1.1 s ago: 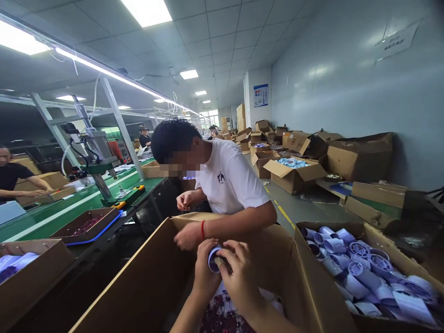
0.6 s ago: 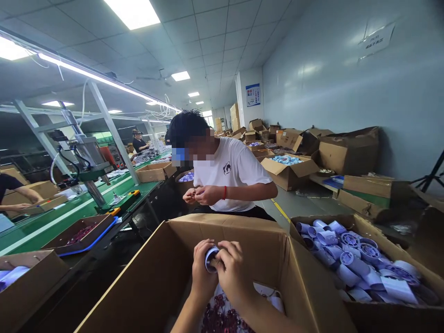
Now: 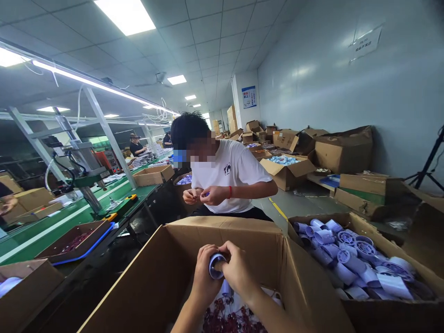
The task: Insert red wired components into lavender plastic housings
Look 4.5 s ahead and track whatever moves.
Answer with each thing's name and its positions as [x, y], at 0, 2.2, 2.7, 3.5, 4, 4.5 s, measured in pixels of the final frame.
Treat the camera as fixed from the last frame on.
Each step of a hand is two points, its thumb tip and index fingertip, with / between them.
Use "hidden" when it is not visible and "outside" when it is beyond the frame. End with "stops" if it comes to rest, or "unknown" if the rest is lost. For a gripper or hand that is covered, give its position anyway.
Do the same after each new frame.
lavender plastic housing: hidden hidden [234, 289] [206, 242] [201, 230] [210, 257]
left hand: [219, 266]/[220, 255] [203, 286]/[206, 284] [195, 282]/[195, 280] [187, 259]/[194, 266] [195, 252]/[213, 263] [202, 255]/[215, 255]

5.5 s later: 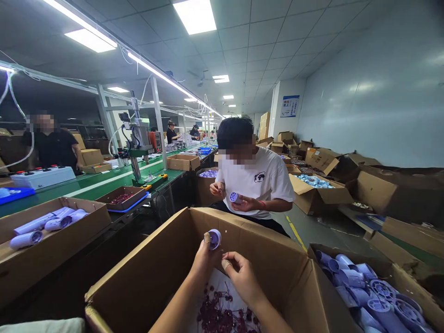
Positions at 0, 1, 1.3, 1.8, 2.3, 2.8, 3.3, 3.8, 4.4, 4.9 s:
lavender plastic housing: [214, 240] [217, 249] [221, 253] [220, 252] [223, 258] [229, 260] [228, 262] [230, 267] [228, 274] [225, 264]
red wired component: [223, 254] [230, 267] [229, 270] [224, 274] [224, 272] [231, 261] hidden hidden hidden hidden
left hand: [208, 233]/[218, 239] [224, 262]/[220, 240] [225, 268]/[225, 245] [223, 267]/[224, 243] [226, 271]/[228, 249] [232, 276]/[235, 252] [234, 278]/[234, 252] [230, 283]/[236, 259] [224, 288]/[232, 275] unknown
right hand: [221, 261]/[220, 264] [228, 271]/[224, 268] [228, 274]/[223, 269] [225, 280]/[221, 279] [228, 276]/[222, 278] [232, 260]/[231, 261] [232, 261]/[230, 264] [236, 269]/[233, 260] [239, 278]/[237, 269] [232, 274]/[230, 259]

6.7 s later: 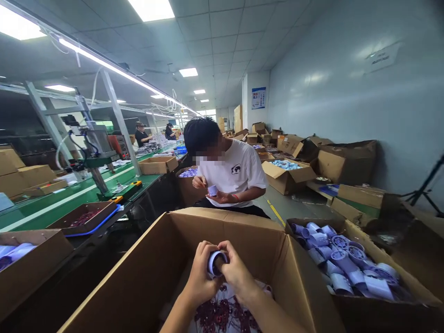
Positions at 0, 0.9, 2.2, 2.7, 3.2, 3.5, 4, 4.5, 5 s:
lavender plastic housing: hidden hidden hidden hidden [196, 250] [207, 251] [202, 287] [199, 266] [200, 262]
red wired component: hidden hidden hidden hidden hidden hidden [218, 235] [215, 246] [217, 236]
left hand: [220, 275]/[221, 255] [212, 251]/[216, 245] [242, 291]/[242, 282] unknown
right hand: [217, 263]/[217, 251] [322, 216]/[320, 218] [174, 311]/[177, 312] unknown

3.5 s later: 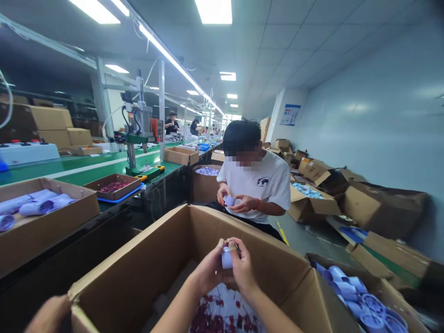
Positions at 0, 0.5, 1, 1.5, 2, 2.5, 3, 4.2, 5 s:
lavender plastic housing: [227, 258] [219, 296] [218, 272] [217, 268] [208, 243] [215, 252] [219, 251] [227, 260] [232, 268]
red wired component: hidden [244, 246] [238, 257] [244, 248] [249, 258] [245, 273] [243, 268] [236, 259] [231, 264]
left hand: [226, 238]/[235, 249] [235, 279]/[228, 282] [223, 239]/[230, 245] [216, 237]/[223, 253] [201, 232]/[208, 239] [222, 265]/[219, 245] [219, 262]/[220, 240] [230, 262]/[232, 249] [235, 270]/[239, 256]
right hand: [232, 242]/[226, 243] [246, 249]/[246, 242] [237, 259]/[234, 254] [248, 251]/[240, 245] [253, 263]/[245, 254] [249, 275]/[241, 267] [247, 272]/[239, 263] [230, 265]/[230, 255] [233, 269]/[236, 257]

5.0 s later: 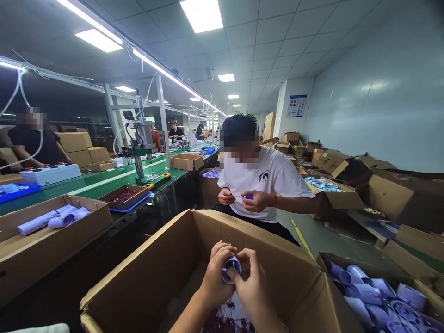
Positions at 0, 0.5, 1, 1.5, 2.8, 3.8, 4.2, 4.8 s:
lavender plastic housing: [231, 270] [238, 276] [229, 270] [233, 271] [228, 268] [232, 275] [233, 275] [230, 272]
left hand: [234, 272]/[237, 259] [236, 288]/[244, 269] [239, 284]/[231, 259] [237, 284]/[235, 261] [246, 291]/[231, 257] [250, 290]/[233, 256] [244, 285]/[232, 255] [245, 283]/[231, 255]
right hand: [233, 272]/[235, 259] [234, 274]/[235, 256] [231, 277]/[228, 255] [234, 276]/[232, 256] [238, 276]/[234, 257] [245, 281]/[237, 258] [245, 280]/[237, 256] [242, 278]/[235, 255]

